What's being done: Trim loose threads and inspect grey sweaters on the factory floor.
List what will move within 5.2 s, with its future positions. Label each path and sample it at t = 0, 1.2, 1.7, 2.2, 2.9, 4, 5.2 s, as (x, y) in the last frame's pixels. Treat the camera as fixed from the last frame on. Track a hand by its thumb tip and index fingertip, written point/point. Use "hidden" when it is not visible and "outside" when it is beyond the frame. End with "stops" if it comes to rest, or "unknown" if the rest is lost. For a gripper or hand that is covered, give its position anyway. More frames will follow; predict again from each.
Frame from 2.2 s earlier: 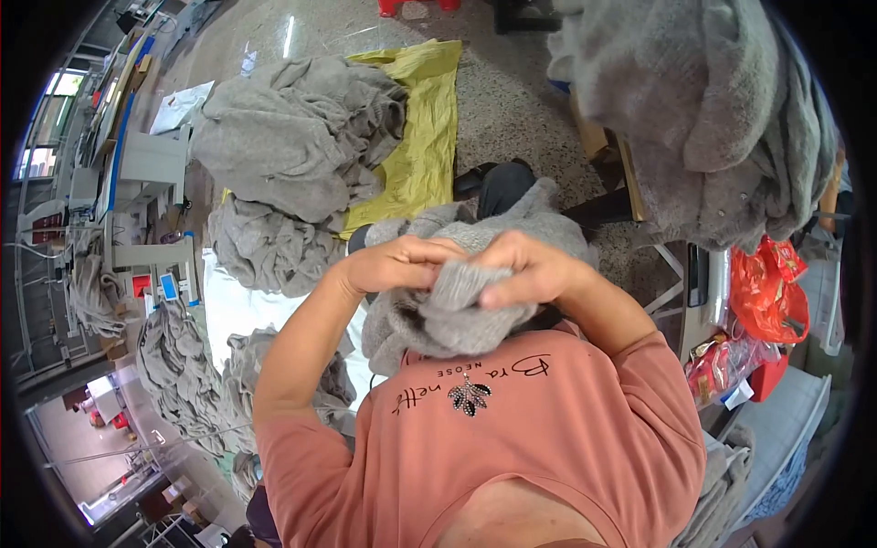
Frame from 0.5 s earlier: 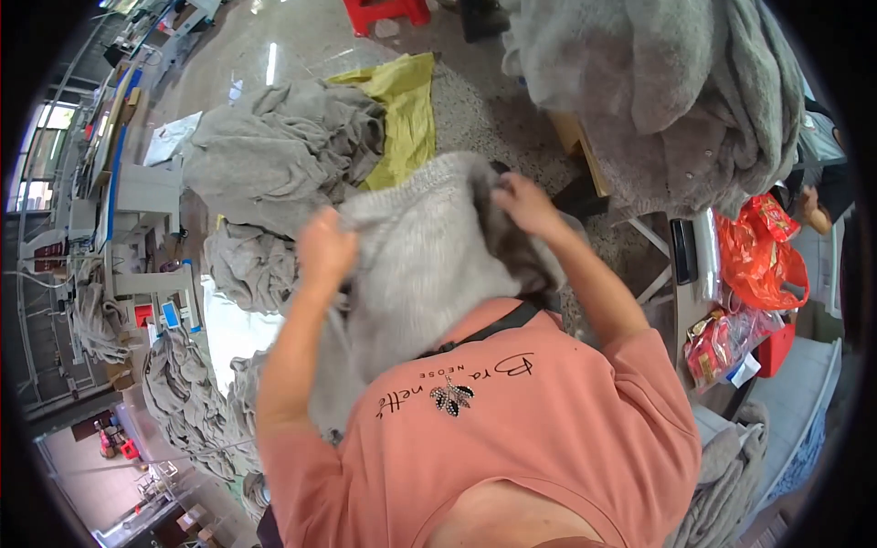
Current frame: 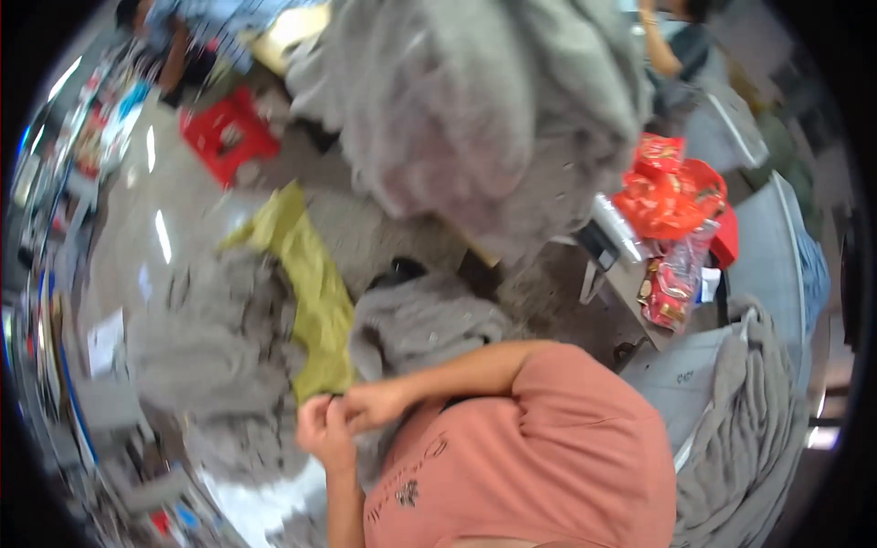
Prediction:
grey knit sweater: (418, 333) (397, 345) (388, 359) (386, 346) (369, 382) (421, 330) (419, 332)
left hand: (334, 404)/(330, 399) (347, 405)/(344, 405) (367, 411)/(367, 401) (375, 399)/(374, 391) (339, 403)/(334, 390) (365, 412)/(365, 406) (353, 406)/(353, 400)
right hand: (354, 437)/(349, 432) (348, 392)/(346, 395) (359, 396)/(367, 395) (385, 378)/(380, 371) (406, 432)/(389, 442) (375, 406)/(370, 403) (367, 398)/(370, 394)

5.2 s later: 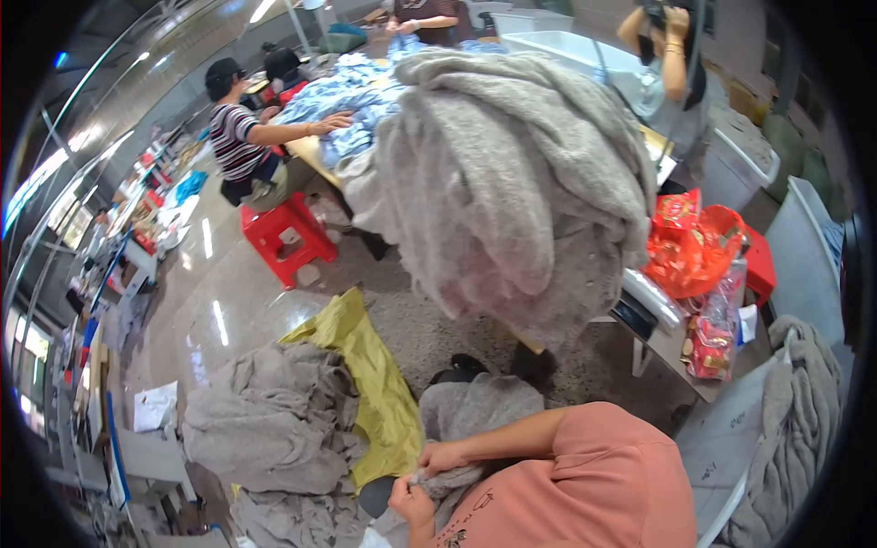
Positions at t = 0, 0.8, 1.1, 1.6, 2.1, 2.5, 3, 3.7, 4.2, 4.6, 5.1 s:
grey knit sweater: (473, 418) (466, 433) (443, 455) (438, 478) (426, 447) (438, 465) (410, 452) (416, 456) (418, 449) stops
left hand: (412, 484)/(412, 479) (421, 482)/(420, 479) (408, 474)/(407, 478) (416, 487)/(415, 486) (413, 482)/(415, 483) (379, 488)/(377, 483) (409, 472)/(411, 471) (423, 486)/(419, 483) (423, 486)/(420, 484) (417, 484)/(416, 483) (409, 481)/(406, 483)
right hand: (426, 478)/(428, 475) (425, 467)/(429, 466) (427, 434)/(431, 432) (422, 476)/(426, 477) (415, 478)/(413, 478) (453, 443)/(450, 436) (428, 480)/(416, 482) (433, 479)/(427, 477) (436, 475)/(425, 474) (433, 475)/(431, 473) (417, 470)/(415, 469)

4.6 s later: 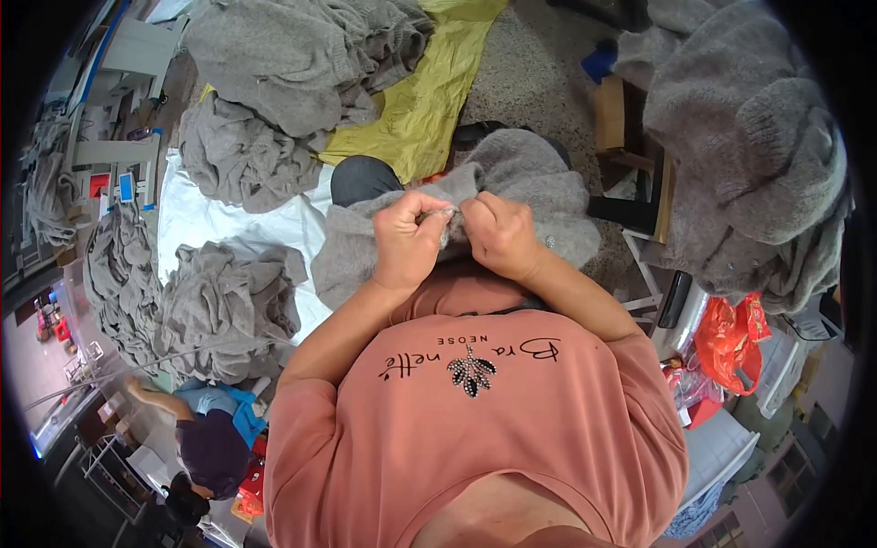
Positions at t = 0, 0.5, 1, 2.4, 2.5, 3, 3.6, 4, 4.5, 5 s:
grey knit sweater: (486, 181) (494, 180) (488, 178) (489, 184) (490, 183) (474, 184) (474, 186) (460, 203) (468, 189) (476, 203)
left hand: (443, 213)/(444, 211) (445, 204)/(441, 204) (447, 221)/(454, 219) (461, 206)/(467, 211) (460, 205)/(464, 208) (450, 223)/(454, 212) (445, 218)/(452, 214) (417, 208)/(410, 207) (445, 238)/(443, 237) (406, 183)/(408, 182)
right hand: (470, 221)/(474, 219) (461, 199)/(464, 197) (466, 229)/(457, 206) (482, 233)/(476, 220) (481, 229)/(477, 219) (474, 224)/(467, 212) (471, 231)/(467, 219) (514, 198)/(508, 184) (454, 232)/(455, 229) (517, 229)/(517, 213)

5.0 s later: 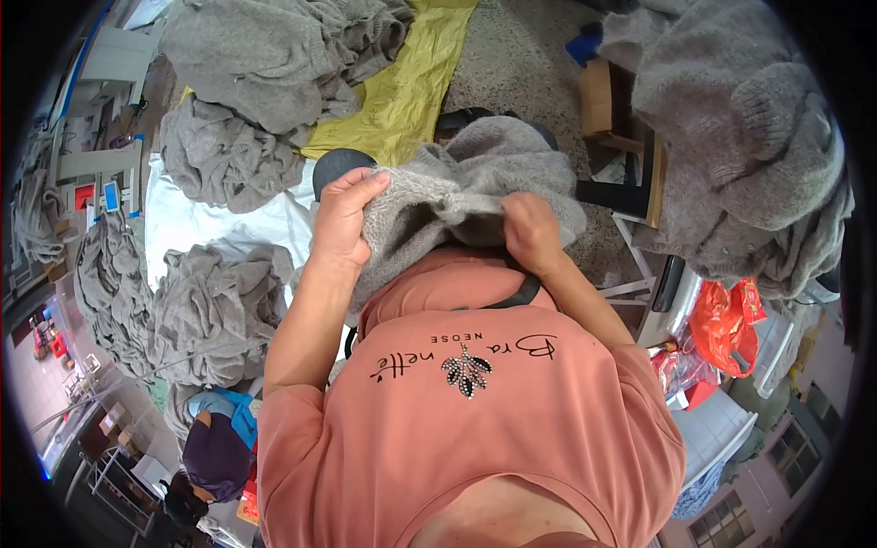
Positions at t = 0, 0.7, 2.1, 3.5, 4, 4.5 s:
grey knit sweater: (459, 192) (454, 182) (440, 182) (48, 160) hidden hidden
grey knit sweater: (740, 123) (740, 123) (740, 123) (740, 123) (762, 116) hidden
left hand: (385, 176)/(387, 174) (445, 210)/(453, 211) (420, 220)/(429, 212) (86, 93)/(89, 97) unknown
right hand: (504, 216)/(502, 201) (469, 237)/(460, 224) (444, 223)/(449, 220) (468, 222)/(474, 213) (480, 231)/(482, 216) (495, 231)/(499, 218)

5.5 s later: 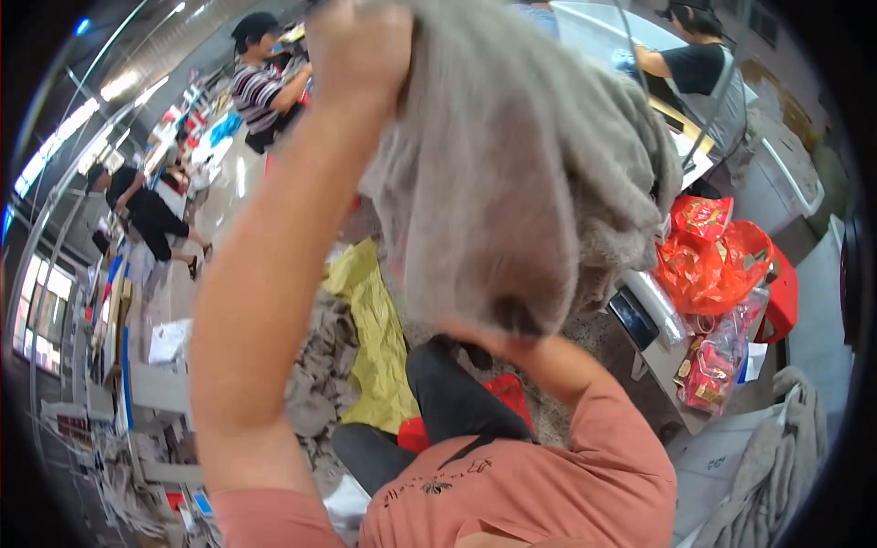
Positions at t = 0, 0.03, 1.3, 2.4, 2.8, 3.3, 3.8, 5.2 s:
grey knit sweater: (480, 171) (474, 161) (319, 393) (404, 442) (401, 442) (388, 442) (429, 424) (427, 434)
left hand: (371, 28)/(367, 31) outside (132, 269)/(145, 251) (360, 535)/(359, 526) (350, 528)/(341, 509) (304, 528)/(292, 516) (367, 519)/(366, 514) (410, 435)/(412, 426)
right hand: (458, 305)/(448, 272) (468, 291)/(458, 257) (460, 239)/(440, 226) (423, 370)/(411, 359) (415, 368)/(404, 358) (428, 330)/(418, 332) (514, 371)/(511, 364) (425, 402)/(422, 402)

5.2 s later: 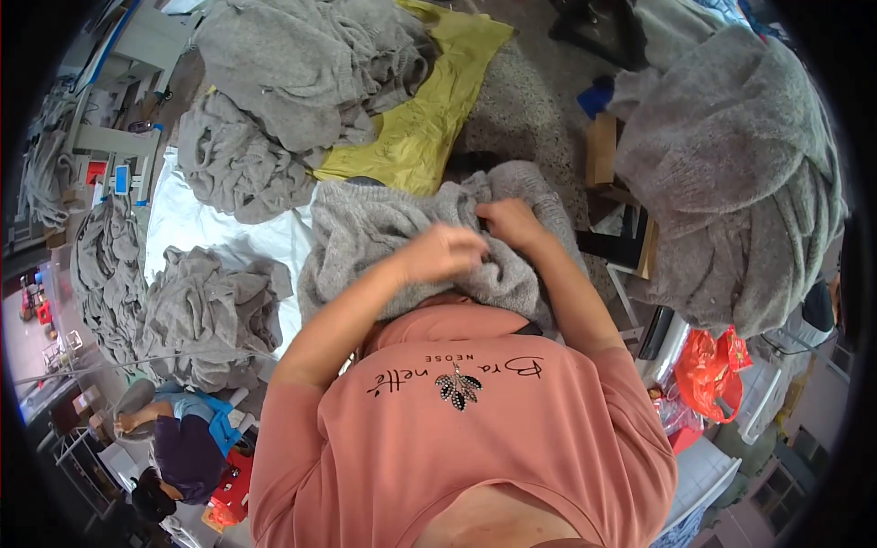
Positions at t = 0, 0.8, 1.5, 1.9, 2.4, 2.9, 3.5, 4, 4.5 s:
grey knit sweater: (432, 240) (446, 252) (449, 231) (492, 227) (479, 218) (470, 214) (462, 216) stops
left hand: (472, 256)/(478, 246) (473, 251)/(478, 242) (425, 237)/(428, 220) (450, 261)/(459, 257) (454, 234)/(460, 228) (452, 237)/(458, 237) (440, 255)/(450, 248) (433, 236)/(442, 230) (438, 231)/(448, 225)
right hand: (491, 225)/(486, 221) (523, 268)/(513, 246) (550, 300)/(534, 285) (467, 276)/(470, 263) (474, 271)/(464, 255) (470, 255)/(465, 248) (466, 255)/(458, 244) (457, 244)/(466, 245) (461, 232)/(458, 234)

